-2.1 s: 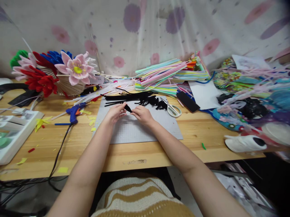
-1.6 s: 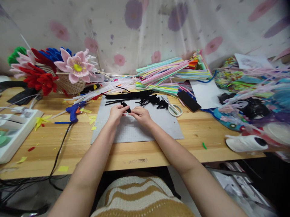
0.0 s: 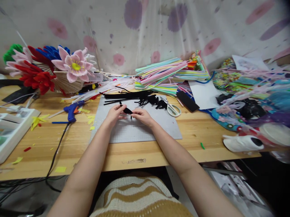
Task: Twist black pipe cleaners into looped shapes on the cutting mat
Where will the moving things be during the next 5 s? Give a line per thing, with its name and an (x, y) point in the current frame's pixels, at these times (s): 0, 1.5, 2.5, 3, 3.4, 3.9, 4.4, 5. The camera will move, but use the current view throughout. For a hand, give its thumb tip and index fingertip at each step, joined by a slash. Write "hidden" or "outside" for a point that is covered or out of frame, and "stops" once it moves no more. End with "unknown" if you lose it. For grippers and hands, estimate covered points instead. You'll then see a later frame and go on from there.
small twisted black pipe cleaner piece: (128, 112) (145, 103) hidden hidden hidden hidden hidden hidden
bunch of twisted black pipe cleaner pieces: (153, 101) (153, 101) (156, 101) (158, 102) (159, 102) (159, 102) (162, 100) (154, 102)
black pipe cleaner: (114, 103) (114, 103) (114, 103) (114, 103) (114, 103) (114, 103) (114, 103) (125, 100)
left hand: (128, 106)/(127, 108) (142, 103)/(141, 105) (143, 101)/(142, 102) (147, 108)/(147, 109) (138, 101)/(137, 102) (141, 102)/(140, 102) (145, 102)/(144, 103) (124, 99)/(123, 98)
right hand: (130, 115)/(129, 116) (148, 103)/(147, 105) (151, 104)/(154, 103) (147, 104)/(146, 107) unknown

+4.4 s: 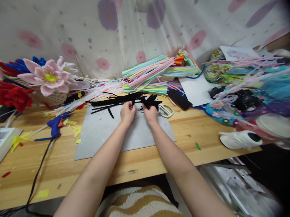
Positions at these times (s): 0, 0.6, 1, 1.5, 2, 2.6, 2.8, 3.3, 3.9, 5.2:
white-handled scissors: (164, 109) (164, 109) (164, 109) (164, 109) (164, 109) (164, 109) (164, 109) (164, 109) (164, 109) (151, 99)
bunch of twisted black pipe cleaner pieces: (151, 102) (142, 105) (139, 105) (141, 117) stops
black pipe cleaner: (106, 108) (115, 105) (111, 106) (108, 114) (111, 105) (108, 126) (108, 127) (107, 123) (113, 122) (105, 121)
left hand: (134, 106)/(134, 107) (112, 105)/(111, 104) (100, 102)/(101, 101) (102, 117)/(104, 116) (102, 117)/(107, 118) (111, 120)/(114, 122) (111, 121)/(114, 123) (108, 121)/(113, 125) (110, 128)/(113, 133) (99, 127)/(100, 128)
right hand: (142, 105)/(143, 107) (146, 106)/(148, 105) (141, 109)/(141, 103) (119, 106)/(120, 104) (116, 102)/(116, 107) (106, 111)/(109, 114) (107, 112)/(110, 115) (106, 114)/(109, 116) (118, 112)/(120, 116) (146, 103)/(148, 105)

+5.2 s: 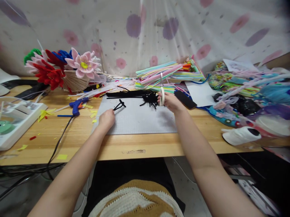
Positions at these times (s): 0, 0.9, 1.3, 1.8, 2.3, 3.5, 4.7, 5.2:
white-handled scissors: (162, 92) (127, 108) (130, 107) (129, 108) (148, 98) (130, 114) (133, 116) (133, 116)
black pipe cleaner: (119, 107) (118, 106) (119, 107) (118, 106) (125, 110) stops
black pipe cleaner: hidden hidden hidden hidden (121, 98) (103, 66) (117, 85) (117, 90)
left hand: (113, 112)/(113, 114) (115, 113)/(116, 114) (115, 114)/(117, 115) (113, 113)/(115, 115) (122, 114)/(120, 110) (95, 87)/(95, 86) (119, 103)/(120, 105) (119, 106)/(120, 109)
right hand: (158, 93)/(159, 96) (135, 99)/(123, 110) (138, 98)/(126, 108) (130, 104)/(127, 110) (148, 95)/(145, 100) (133, 117)/(132, 114) (119, 99)/(121, 102) (118, 104)/(119, 106)

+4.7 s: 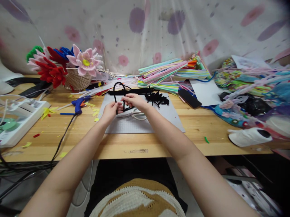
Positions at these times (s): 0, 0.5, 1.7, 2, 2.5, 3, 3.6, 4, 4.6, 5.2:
white-handled scissors: (135, 115) (135, 115) (135, 115) (135, 115) (139, 111) (128, 109) (129, 106) (129, 107) (150, 100) (144, 106)
black pipe cleaner: (119, 83) (120, 88) (122, 108) (117, 106) (112, 104) (113, 103) (118, 107) (118, 107) (125, 104) (122, 106)
left hand: (121, 101)/(122, 104) (122, 105)/(123, 107) (115, 114)/(115, 118) (108, 112)/(109, 116) (105, 111)/(105, 113) (106, 111)/(106, 113) (111, 113)/(112, 115) (110, 113)/(111, 115) (117, 109)/(116, 109) (118, 94)/(118, 93)
right hand: (121, 97)/(123, 101) (120, 103)/(121, 104) (129, 102)/(133, 103) (137, 106)/(137, 106) (141, 114)/(140, 111) (131, 99)/(122, 115) (135, 97)/(124, 108) (135, 98)/(128, 108) (154, 94)/(145, 104) (141, 110)/(144, 110)

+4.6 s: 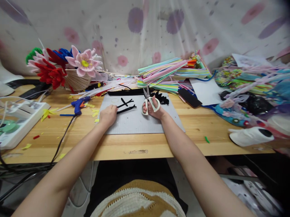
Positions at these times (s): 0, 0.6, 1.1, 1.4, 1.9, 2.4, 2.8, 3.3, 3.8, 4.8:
white-handled scissors: (149, 101) (143, 106) (141, 112) (139, 113) stops
black pipe cleaner: hidden (131, 94) (131, 94) (127, 82) (126, 94) (124, 84) (125, 84) (128, 97) (127, 102) (117, 101)
left hand: (117, 109)/(116, 109) (117, 94)/(117, 94) (118, 92)/(117, 92) (113, 85)/(112, 84) (114, 101)/(112, 98) (107, 100)/(109, 101) (123, 102)/(124, 103) (127, 107)/(129, 108) (131, 113)/(132, 113) (112, 112)/(112, 115)
right hand: (153, 94)/(145, 104) (141, 111)/(143, 111) (142, 115)/(140, 111) (143, 116)/(140, 112) (137, 95)/(136, 84) (140, 85)/(139, 87) (123, 102)/(126, 103) (125, 103)/(128, 104) (127, 109)/(128, 109) (144, 113)/(141, 111)

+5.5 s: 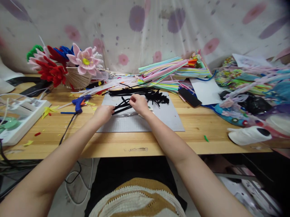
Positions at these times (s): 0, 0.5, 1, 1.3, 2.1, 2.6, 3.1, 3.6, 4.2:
white-handled scissors: (137, 114) (137, 114) (141, 113) (144, 102) (135, 103) (135, 103) (146, 101) (149, 104) (143, 112)
black pipe cleaner: (122, 104) (120, 102) (118, 103) (115, 100) (124, 107) (123, 106) (115, 100) (121, 108) (121, 108)
left hand: (113, 112)/(114, 113) (111, 109)/(112, 110) (107, 109)/(108, 110) (110, 108)/(110, 109) (119, 114)/(120, 116) (117, 112)/(117, 114) (108, 107)/(109, 108) (122, 97)/(118, 96) (118, 92)/(118, 90)
right hand: (131, 101)/(130, 102) (136, 101)/(136, 102) (149, 115)/(145, 112) (141, 103)/(141, 107) (141, 94)/(128, 106) (139, 95)/(132, 106) (144, 98)/(143, 106) (145, 108)/(147, 108) (146, 115)/(143, 111)

